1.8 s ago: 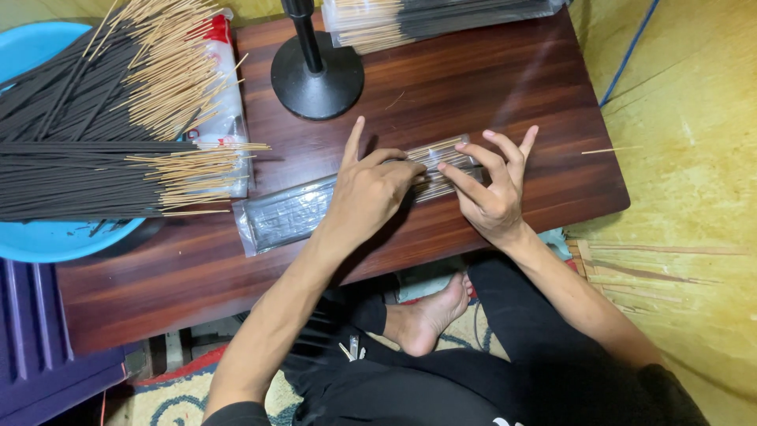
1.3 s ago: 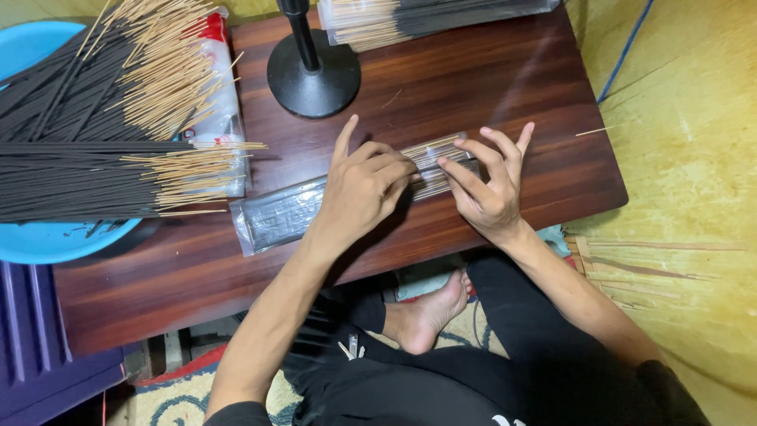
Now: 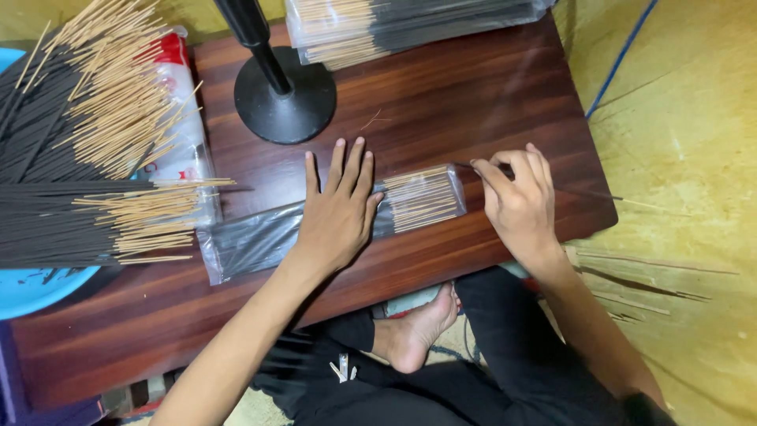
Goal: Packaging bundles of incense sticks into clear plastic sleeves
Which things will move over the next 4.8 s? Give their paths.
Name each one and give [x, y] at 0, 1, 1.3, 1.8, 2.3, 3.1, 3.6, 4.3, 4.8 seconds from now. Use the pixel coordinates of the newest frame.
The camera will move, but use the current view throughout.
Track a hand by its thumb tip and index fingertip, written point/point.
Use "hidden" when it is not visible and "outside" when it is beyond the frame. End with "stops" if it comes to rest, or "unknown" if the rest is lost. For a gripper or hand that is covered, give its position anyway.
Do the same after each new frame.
clear plastic sleeve of incense sticks: [335, 224] [346, 217] [346, 211] [345, 214] [343, 223] [339, 220] [336, 221] [333, 219] [341, 224]
single black incense stick: [563, 187] [552, 195] [562, 193] [569, 193] [570, 193] [514, 170] [498, 167] [477, 167] [475, 169]
left hand: [381, 194]/[370, 155] [374, 188]/[386, 172] [372, 186]/[386, 170] [380, 187]/[386, 172] [376, 199]/[385, 184] [373, 199]/[380, 180] [373, 197]/[377, 182] [382, 200]/[389, 191] [403, 212]/[401, 190]
right hand: [477, 165]/[474, 162] [476, 166]/[474, 162] [479, 164]/[476, 160] [485, 170]/[482, 166] [482, 185]/[476, 182] [480, 175]/[478, 171] [454, 176]/[455, 172] [458, 174]/[456, 162] [457, 174]/[458, 165]

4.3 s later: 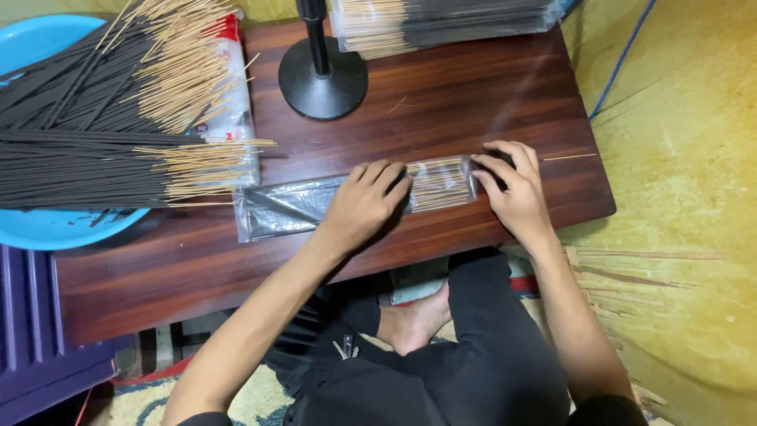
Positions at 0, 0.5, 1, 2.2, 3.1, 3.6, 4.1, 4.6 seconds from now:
single black incense stick: [493, 163] [491, 166] [475, 168] [413, 171] [391, 174] hidden hidden hidden
left hand: [404, 185]/[411, 177] [422, 198]/[422, 178] [421, 200]/[425, 181] [424, 204]/[426, 185] [430, 208]/[429, 175] [429, 208]/[430, 176] [391, 192]/[392, 184] [347, 195]/[350, 181]
right hand: [475, 169]/[474, 158] [474, 170]/[475, 161] [470, 171]/[472, 164] [478, 169]/[480, 153] [491, 154]/[499, 138] [469, 159]/[476, 139] [445, 170]/[450, 144] [364, 179]/[351, 159]

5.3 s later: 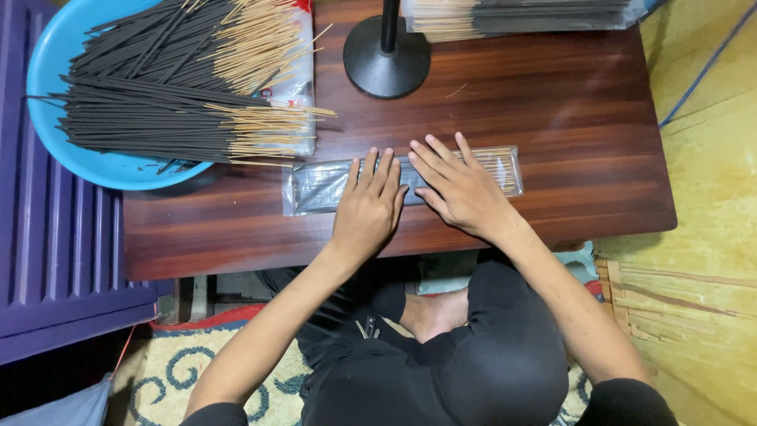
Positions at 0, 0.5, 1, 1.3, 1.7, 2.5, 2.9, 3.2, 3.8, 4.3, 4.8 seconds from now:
left hand: [406, 182]/[398, 157] [388, 179]/[378, 165] [381, 185]/[366, 170] [380, 193]/[364, 172] [351, 184]/[338, 174] [380, 191]/[361, 153] [389, 198]/[359, 152] [376, 184]/[359, 149] [356, 162]/[361, 155] [356, 164]/[360, 159] [375, 180]/[381, 171]
right hand: [416, 190]/[407, 153] [417, 195]/[404, 162] [416, 194]/[399, 172] [411, 194]/[393, 167] [391, 201]/[372, 170] [386, 189]/[366, 169] [386, 193]/[374, 154] [388, 186]/[375, 149] [392, 159]/[378, 151] [391, 159]/[385, 158] [394, 159]/[388, 154]

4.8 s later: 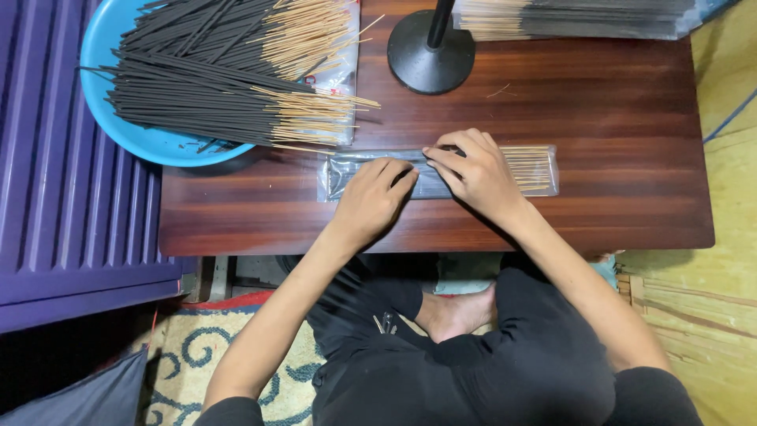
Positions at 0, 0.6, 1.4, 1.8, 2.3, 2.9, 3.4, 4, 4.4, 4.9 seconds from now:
left hand: [410, 178]/[418, 170] [403, 200]/[404, 172] [469, 208]/[459, 164] [473, 207]/[460, 161] [472, 208]/[460, 161] [472, 209]/[459, 158] [473, 209]/[458, 156] [474, 210]/[460, 158] [472, 200]/[448, 142] [474, 202]/[450, 144]
right hand: [431, 159]/[426, 153] [423, 202]/[413, 170] [558, 169]/[562, 141] [557, 164]/[564, 135] [560, 150]/[569, 121] [572, 167]/[592, 138] [573, 160]/[593, 132] [578, 150]/[597, 119] [583, 144]/[600, 114] [572, 138]/[590, 109]

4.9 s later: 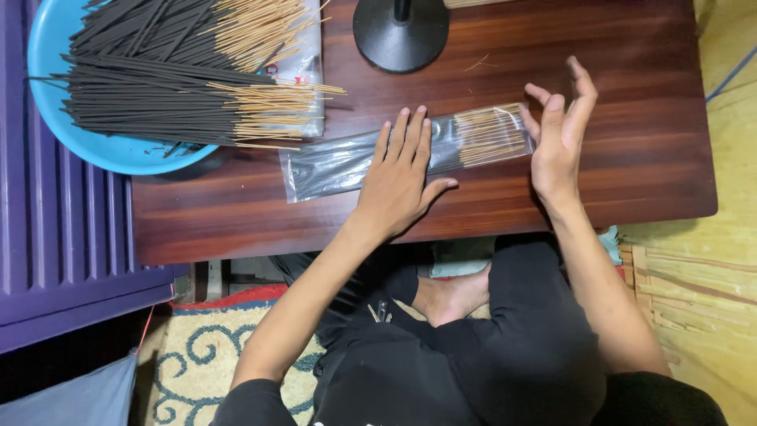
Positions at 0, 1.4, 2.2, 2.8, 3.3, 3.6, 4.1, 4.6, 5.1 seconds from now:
left hand: [457, 181]/[425, 120] [413, 151]/[413, 133] [412, 180]/[401, 149] [417, 185]/[400, 147] [430, 198]/[400, 149] [432, 200]/[402, 150] [432, 200]/[403, 148] [430, 200]/[400, 147] [373, 182]/[369, 151]
right hand: [556, 100]/[574, 64] [428, 162]/[422, 125] [425, 167]/[414, 126] [423, 178]/[406, 139] [553, 107]/[561, 69] [557, 106]/[566, 71] [538, 113]/[558, 73] [532, 112]/[542, 74] [418, 111]/[411, 87]

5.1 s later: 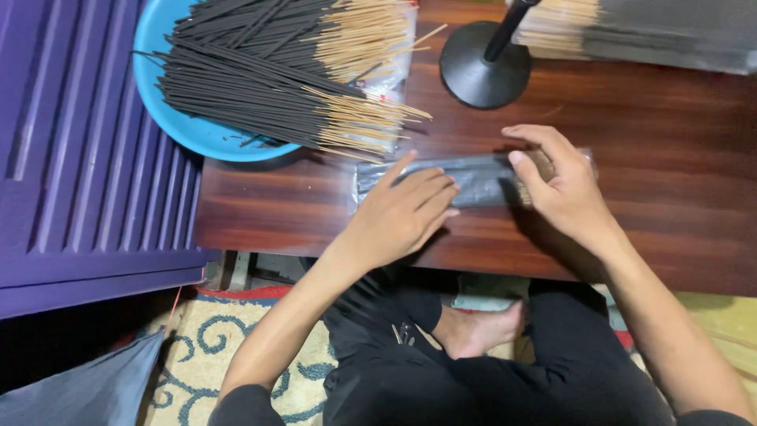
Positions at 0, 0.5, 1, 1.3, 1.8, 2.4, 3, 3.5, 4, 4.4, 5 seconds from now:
clear plastic sleeve of incense sticks: [473, 181] [473, 181] [473, 181] [473, 181] [473, 181] [473, 181] [473, 181] [466, 191] [478, 198] [491, 196] [488, 195]
single black incense stick: hidden hidden [269, 55] [268, 58] [321, 79] [423, 140] [466, 167] [475, 180] [483, 177] [486, 172] [491, 170]
left hand: [453, 212]/[456, 183] [364, 105]/[375, 91] [316, 82]/[325, 50] [320, 78]/[324, 49] [403, 108]/[413, 95] [505, 165]/[512, 157] [524, 181]/[539, 187] [554, 188]/[568, 192] [544, 190]/[566, 195] [544, 184]/[575, 154] [547, 185]/[583, 161]
right hand: [509, 159]/[508, 136] [399, 81]/[391, 73] [370, 85]/[368, 83] [372, 79]/[370, 76] [431, 112]/[426, 107] [538, 177]/[532, 166] [567, 196]/[558, 192] [586, 204]/[579, 196] [591, 207]/[592, 193] [600, 199]/[598, 193] [561, 204]/[573, 189]

